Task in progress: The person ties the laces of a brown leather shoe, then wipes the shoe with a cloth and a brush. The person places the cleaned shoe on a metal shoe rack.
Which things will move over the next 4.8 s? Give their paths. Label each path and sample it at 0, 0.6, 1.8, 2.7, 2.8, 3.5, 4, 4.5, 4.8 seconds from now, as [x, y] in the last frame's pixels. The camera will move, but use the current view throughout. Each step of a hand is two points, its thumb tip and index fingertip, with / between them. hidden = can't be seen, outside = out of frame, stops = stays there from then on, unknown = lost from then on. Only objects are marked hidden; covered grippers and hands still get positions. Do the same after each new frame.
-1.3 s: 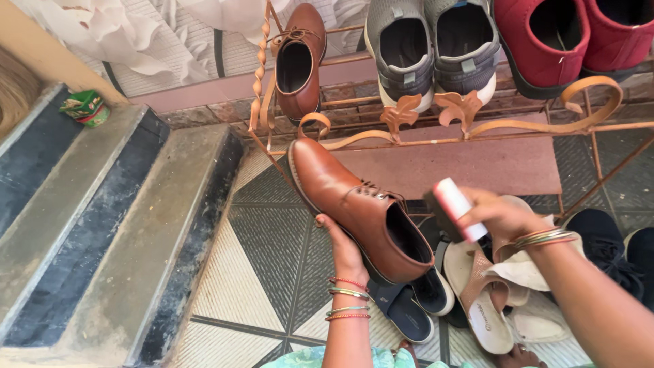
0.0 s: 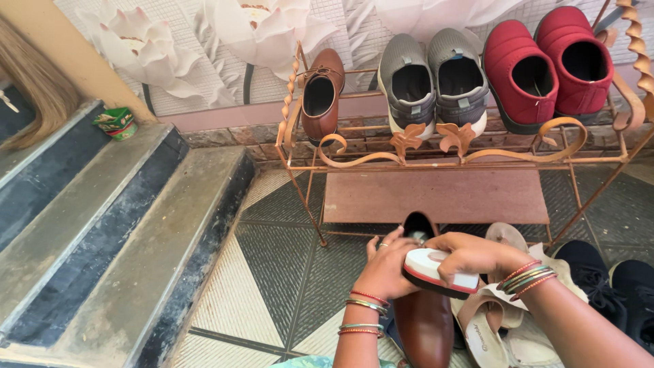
brown leather lace-up shoe: [423, 305] [385, 204] [421, 253] [422, 233] [415, 228] [427, 229] [433, 298] [430, 286] [430, 300]
white and red shoe brush: [439, 273] [494, 175] [455, 209] [468, 230] [453, 267] [482, 229] [469, 258] [498, 222] [462, 252]
left hand: [428, 288]/[423, 251] [356, 212]/[348, 224] [388, 250]/[429, 228] [382, 230]/[413, 222] [370, 231]/[395, 215] [374, 242]/[416, 223] [501, 335]/[489, 288] [491, 309]/[479, 267] [490, 302]/[489, 268]
right hand: [449, 281]/[423, 264] [503, 188]/[501, 140] [447, 234]/[454, 203] [467, 254]/[491, 229] [455, 271]/[474, 241] [481, 252]/[501, 222] [482, 273]/[463, 237] [495, 261]/[486, 209] [470, 284]/[450, 241]

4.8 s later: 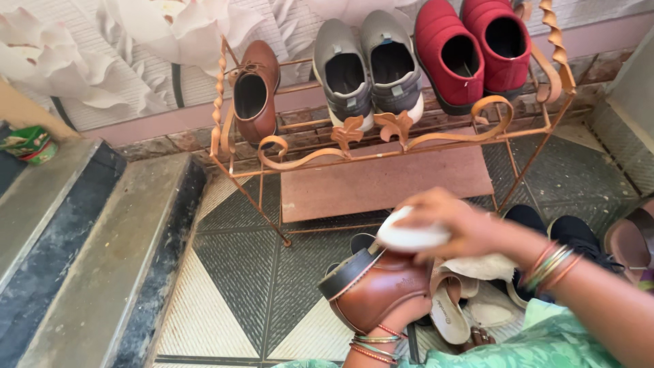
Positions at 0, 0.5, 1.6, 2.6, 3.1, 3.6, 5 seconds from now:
brown leather lace-up shoe: [386, 284] [385, 294] [374, 252] [391, 235] [397, 246] [386, 234] [405, 208]
white and red shoe brush: [411, 233] [395, 259] [442, 178] [433, 178] [410, 213] [419, 220] [389, 242]
left hand: [441, 277]/[436, 245] [447, 270]/[428, 232] [423, 263]/[409, 242] [342, 243]/[386, 215] [367, 243]/[398, 211] [337, 238]/[389, 209] [348, 258]/[394, 223]
right hand: [421, 263]/[398, 224] [402, 291]/[378, 249] [429, 205]/[426, 162] [424, 202]/[430, 159] [408, 237]/[399, 194] [411, 242]/[405, 206] [391, 274]/[381, 227]

